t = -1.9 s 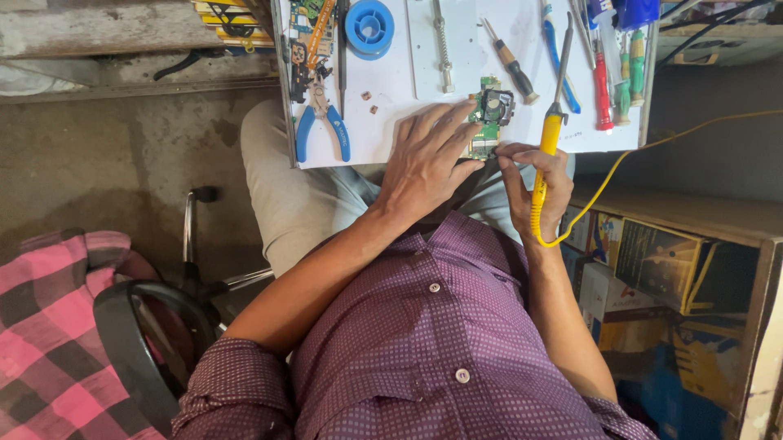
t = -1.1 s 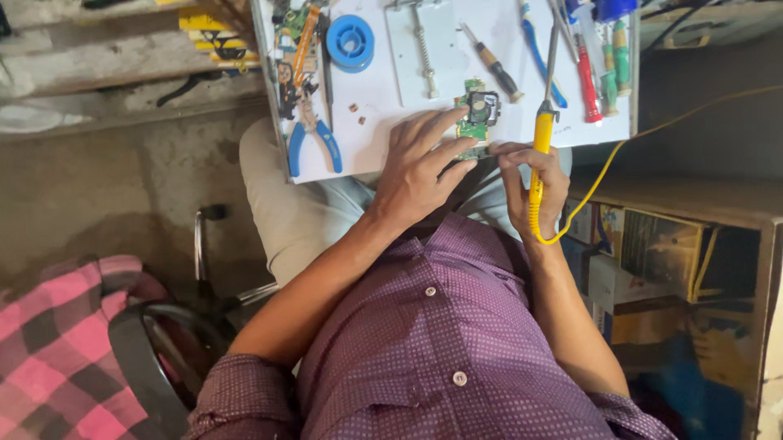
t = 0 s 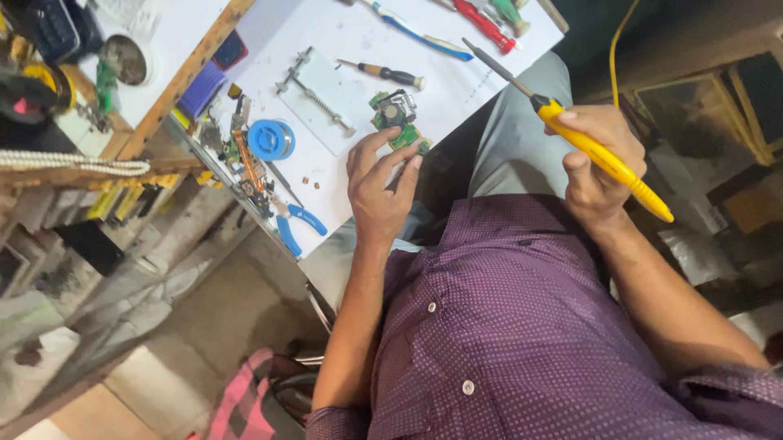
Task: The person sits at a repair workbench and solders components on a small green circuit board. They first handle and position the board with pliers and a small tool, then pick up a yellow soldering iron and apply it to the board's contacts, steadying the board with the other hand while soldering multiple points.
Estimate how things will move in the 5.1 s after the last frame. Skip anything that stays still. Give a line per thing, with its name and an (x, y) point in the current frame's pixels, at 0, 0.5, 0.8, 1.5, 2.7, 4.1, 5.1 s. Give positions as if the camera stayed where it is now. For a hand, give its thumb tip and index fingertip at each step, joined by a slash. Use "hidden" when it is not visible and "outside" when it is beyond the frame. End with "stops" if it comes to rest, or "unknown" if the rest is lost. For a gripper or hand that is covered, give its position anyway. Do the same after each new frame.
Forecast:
yellow soldering iron: (571, 134) (554, 141) (551, 140) (552, 144) (549, 149) (525, 211) (509, 213)
right hand: (562, 157)/(564, 116) (542, 163)/(543, 125) (539, 162)/(540, 126) (537, 167)/(538, 127) (536, 170)/(536, 132) (505, 210)/(507, 193) (485, 216)/(491, 200)

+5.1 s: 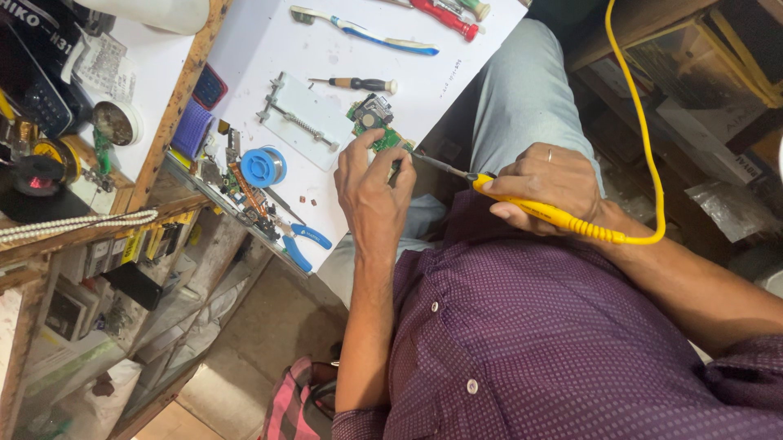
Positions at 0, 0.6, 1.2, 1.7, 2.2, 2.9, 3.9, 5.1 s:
yellow soldering iron: (514, 197) (516, 197) (516, 198) (514, 198) (515, 196) (533, 182) (523, 179) (521, 166)
small green circuit board: (378, 125) (377, 122) (377, 123) (377, 123) (379, 120) (388, 91) stops
left hand: (406, 162)/(402, 153) (408, 160)/(403, 153) (407, 158)/(404, 150) (404, 156)/(399, 152) (407, 152)/(402, 149) (412, 123)/(410, 122) (401, 120)/(399, 119) (405, 117)/(403, 118)
right hand: (489, 203)/(493, 186) (492, 204)/(495, 186) (494, 204)/(495, 186) (491, 206)/(493, 187) (489, 203)/(494, 185) (514, 187)/(521, 172) (501, 186)/(508, 171) (499, 175)/(502, 160)

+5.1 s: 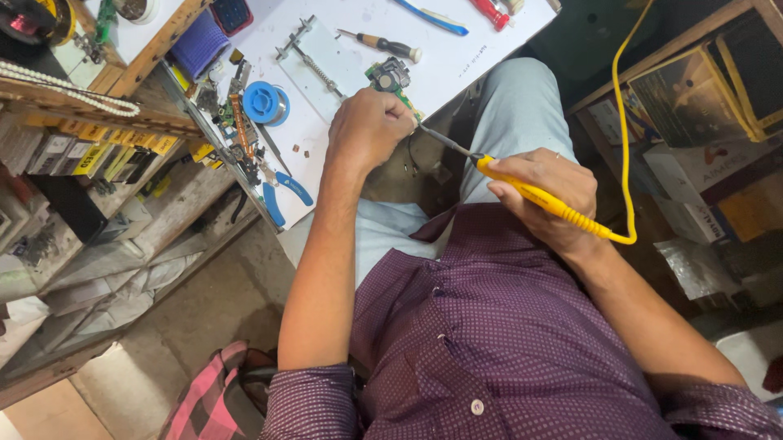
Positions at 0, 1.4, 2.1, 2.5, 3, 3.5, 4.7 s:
yellow soldering iron: (511, 178) (509, 174) (508, 172) (505, 172) (513, 180) (508, 178) (486, 194)
right hand: (489, 184)/(495, 168) (482, 168)/(490, 161) (480, 165)/(488, 159) (471, 165)/(482, 158) (486, 168)/(488, 163) (480, 168)/(485, 162) (460, 186)/(463, 175)

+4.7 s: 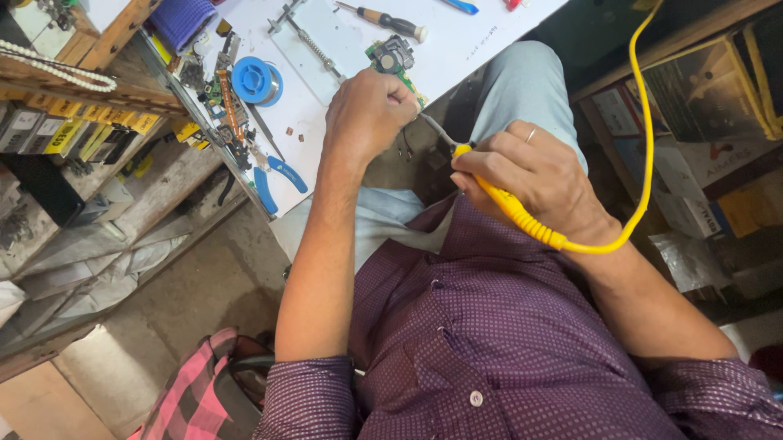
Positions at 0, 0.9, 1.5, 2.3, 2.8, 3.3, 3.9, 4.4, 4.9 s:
yellow soldering iron: (487, 185) (527, 166) (516, 166) (556, 154) (591, 144) (611, 131) (617, 128) (620, 127) (623, 124)
small green circuit board: (394, 68) (393, 70) (394, 70) (399, 68) (412, 65) (421, 59) stops
left hand: (412, 104)/(409, 104) (410, 105)/(408, 105) (412, 105)/(410, 107) (415, 102)/(414, 105) (424, 92)/(420, 99) (434, 86)/(430, 93) (436, 85)/(436, 93) (438, 83)/(441, 90) (443, 90)/(441, 84)
right hand: (460, 175)/(464, 164) (503, 153)/(505, 151) (490, 156)/(494, 149) (524, 132)/(528, 134) (576, 127)/(574, 127) (595, 114)/(592, 114) (602, 112)/(594, 112) (604, 111)/(595, 112) (617, 111)/(604, 111)

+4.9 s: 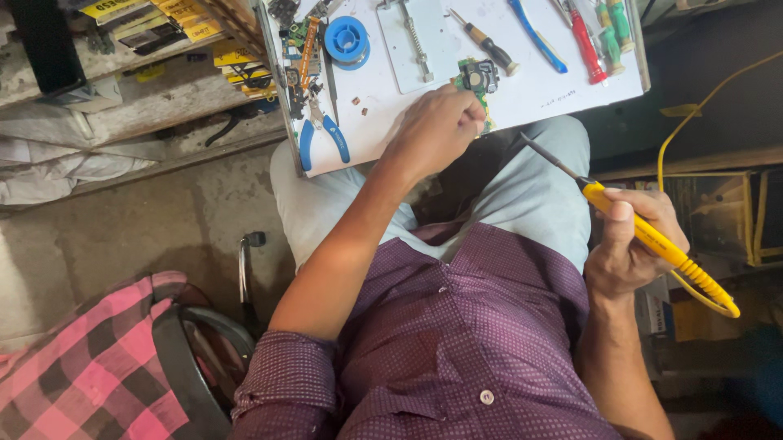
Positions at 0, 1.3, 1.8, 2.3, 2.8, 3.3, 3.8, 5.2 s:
yellow soldering iron: (621, 214) (629, 197) (621, 194) (608, 201) (590, 205) (587, 205) (600, 205) (591, 207)
left hand: (478, 128)/(477, 122) (478, 147)/(486, 126) (477, 148)/(484, 127) (476, 148)/(484, 126) (478, 147)/(485, 129) (479, 146)/(485, 131) (481, 145)/(483, 127) (480, 132)/(485, 125)
right hand: (622, 202)/(608, 198) (603, 189)/(633, 183) (594, 187)/(620, 184) (578, 192)/(600, 186) (555, 195)/(579, 190) (547, 197)/(575, 185) (563, 195)/(588, 189) (553, 197)/(579, 185)

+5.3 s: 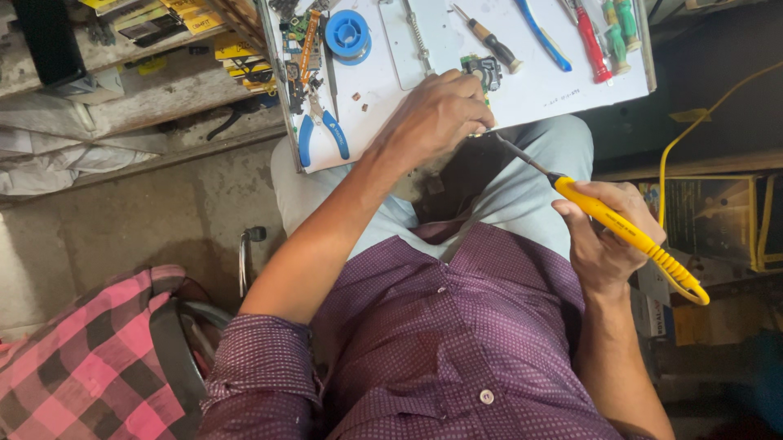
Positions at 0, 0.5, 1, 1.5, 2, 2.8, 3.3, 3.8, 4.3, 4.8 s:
yellow soldering iron: (593, 208) (589, 207) (583, 205) (581, 204) (583, 206) (581, 200) (582, 178) (593, 206) (581, 202) (576, 195)
right hand: (553, 198)/(578, 187) (550, 197)/(578, 188) (540, 197)/(569, 182) (536, 197)/(564, 183) (540, 197)/(568, 183) (535, 187)/(560, 179) (540, 164)/(560, 164) (558, 184)/(573, 182) (546, 184)/(561, 178) (531, 174)/(549, 169)

